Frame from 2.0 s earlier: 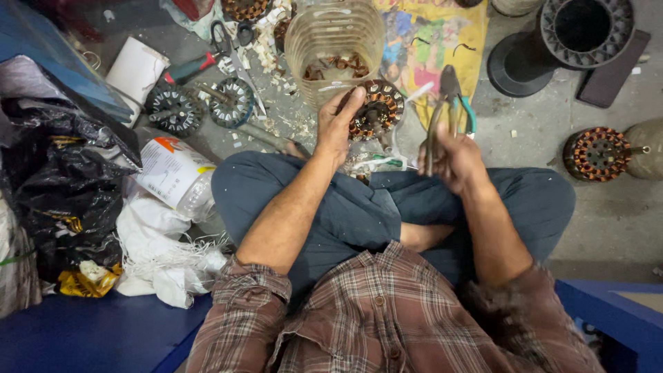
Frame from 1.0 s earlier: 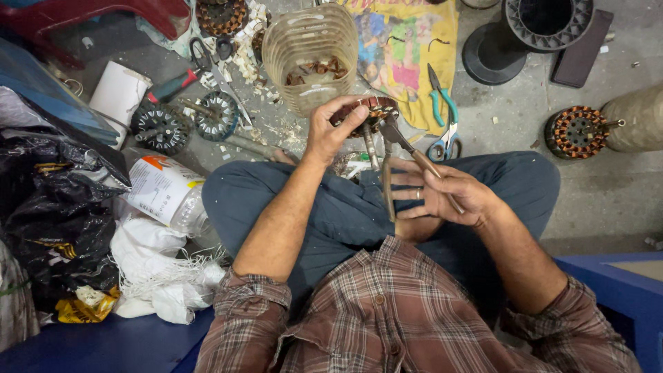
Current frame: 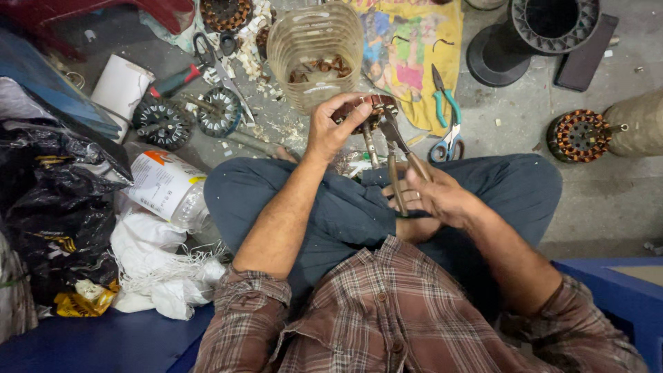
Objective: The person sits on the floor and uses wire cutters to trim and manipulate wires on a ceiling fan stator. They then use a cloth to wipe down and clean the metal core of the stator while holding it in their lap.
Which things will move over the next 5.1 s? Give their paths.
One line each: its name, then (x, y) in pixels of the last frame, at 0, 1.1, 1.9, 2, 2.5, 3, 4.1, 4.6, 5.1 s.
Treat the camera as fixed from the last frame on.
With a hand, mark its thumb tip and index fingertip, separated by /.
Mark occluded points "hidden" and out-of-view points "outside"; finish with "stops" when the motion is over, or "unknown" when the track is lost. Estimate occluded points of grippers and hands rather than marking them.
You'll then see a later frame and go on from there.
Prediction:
left hand: (366, 108)/(369, 98) (370, 107)/(372, 99) (380, 118)/(379, 101) (382, 121)/(381, 100) (357, 97)/(364, 89) (366, 104)/(374, 97) (361, 97)/(365, 90) (374, 108)/(376, 99) (377, 111)/(375, 99)
right hand: (409, 177)/(395, 170) (407, 177)/(387, 164) (404, 179)/(394, 182) (403, 180)/(394, 185) (403, 171)/(388, 172) (424, 169)/(398, 165) (394, 165)/(394, 164) (412, 170)/(393, 165) (403, 173)/(394, 165)

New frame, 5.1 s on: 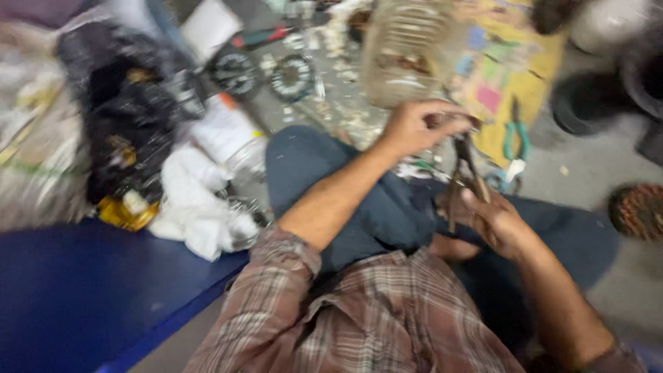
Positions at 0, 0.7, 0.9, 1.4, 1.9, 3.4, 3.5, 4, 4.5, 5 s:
left hand: (465, 126)/(465, 113) (450, 107)/(452, 96) (447, 107)/(452, 98) (456, 122)/(460, 109) (457, 124)/(460, 109) (464, 133)/(462, 114) (464, 139)/(464, 117) (460, 115)/(461, 101) (454, 119)/(459, 107) (460, 121)/(464, 108)
right hand: (465, 193)/(454, 184) (462, 182)/(450, 182) (473, 192)/(451, 180) (491, 192)/(458, 185) (450, 190)/(439, 200) (463, 193)/(452, 189) (462, 196)/(448, 199) (462, 190)/(458, 192) (486, 193)/(456, 184) (468, 197)/(458, 193)

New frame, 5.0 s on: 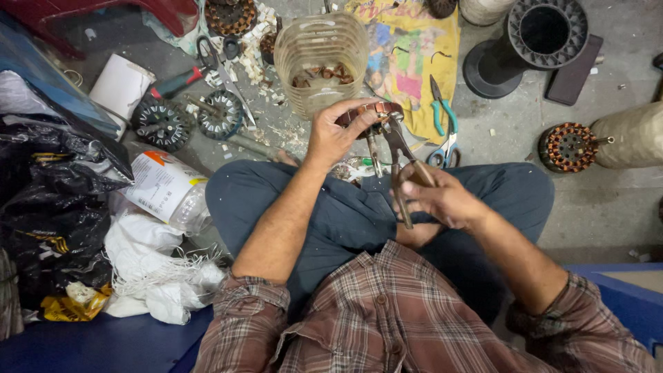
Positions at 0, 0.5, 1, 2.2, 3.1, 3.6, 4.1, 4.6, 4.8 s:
left hand: (373, 115)/(373, 101) (373, 116)/(373, 105) (362, 104)/(364, 97) (386, 142)/(383, 109) (363, 116)/(364, 101) (371, 121)/(369, 104) (364, 112)/(362, 99) (364, 111)/(366, 99) (372, 119)/(372, 106)
right hand: (403, 184)/(395, 180) (380, 181)/(390, 187) (399, 183)/(384, 175) (406, 188)/(398, 204) (417, 175)/(386, 174) (408, 178)/(393, 175) (375, 181)/(381, 192) (405, 179)/(386, 171) (417, 176)/(391, 173)

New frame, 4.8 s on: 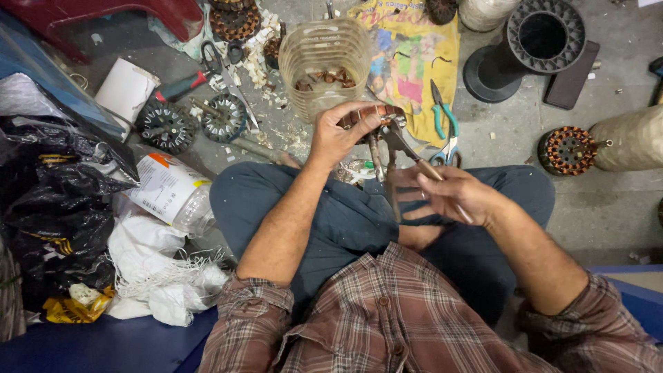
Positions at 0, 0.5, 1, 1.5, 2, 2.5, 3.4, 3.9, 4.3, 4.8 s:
copper-wound fan stator with shaft: (371, 117) (370, 119) (374, 115) (362, 105) (367, 113) (366, 114) (368, 113) (374, 121) stops
large metal wire cutters: (403, 161) (402, 161) (399, 166) (396, 149) (401, 152) (401, 156) (398, 159) (407, 161) (407, 160) (401, 165)
left hand: (376, 119)/(377, 107) (381, 123)/(380, 108) (383, 124)/(381, 100) (351, 97)/(354, 87) (364, 109)/(369, 100) (369, 111)/(371, 99) (369, 108)/(370, 99) (382, 121)/(383, 108) (382, 121)/(381, 107) (385, 131)/(384, 109)
right hand: (421, 177)/(395, 174) (412, 185)/(398, 176) (390, 186)/(397, 204) (402, 162)/(384, 171) (426, 169)/(391, 169) (404, 179)/(395, 174) (407, 179)/(387, 175) (424, 176)/(403, 177) (422, 180)/(401, 178) (409, 183)/(392, 191)

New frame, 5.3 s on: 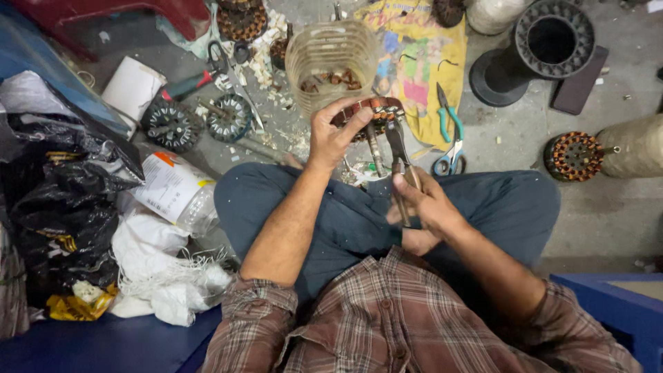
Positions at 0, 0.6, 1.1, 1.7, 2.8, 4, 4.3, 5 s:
copper-wound fan stator with shaft: (369, 115) (371, 119) (369, 118) (369, 118) (372, 123) (362, 76) (404, 66) (410, 89)
left hand: (367, 113)/(369, 99) (373, 119)/(374, 108) (376, 120)/(377, 105) (368, 110)/(370, 101) (382, 123)/(378, 113) (320, 67)/(345, 54) (367, 54)/(378, 41) (378, 74)/(389, 61)
right hand: (400, 180)/(396, 181) (422, 180)/(392, 181) (414, 179)/(394, 184) (399, 182)/(385, 182) (401, 186)/(390, 196) (421, 134)/(428, 124) (427, 137)/(443, 125) (453, 115)/(463, 122)

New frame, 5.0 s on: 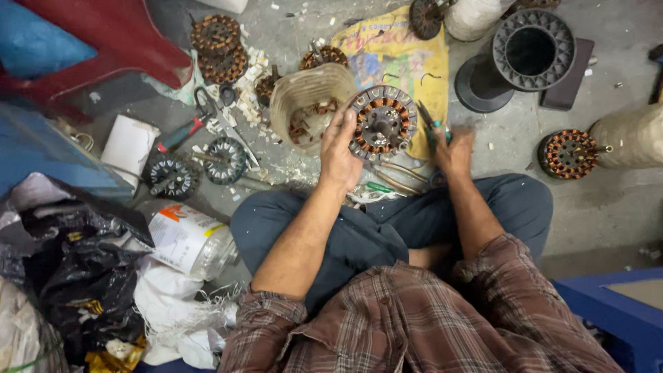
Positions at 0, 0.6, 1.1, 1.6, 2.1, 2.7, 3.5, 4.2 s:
copper-wound fan stator with shaft: (381, 121) (344, 107) (289, 103) (312, 102) (359, 117) (355, 122) (365, 124) (374, 135)
yellow printed cloth: (399, 64) (399, 64) (399, 64) (398, 65) (479, 98) (440, 94) (442, 131) (397, 128)
left hand: (349, 113)/(359, 99) (297, 112)/(326, 98) (241, 116)/(269, 85) (266, 111)/(285, 73) (335, 119)/(347, 72) (353, 145)/(353, 93) (363, 145)/(369, 99) (361, 126)/(374, 93)
right hand: (437, 129)/(449, 134) (395, 162)/(399, 148) (353, 163)/(351, 154) (428, 115)/(439, 118) (553, 93)/(536, 86) (382, 153)/(377, 139) (389, 153)/(400, 145) (392, 157)/(396, 145)

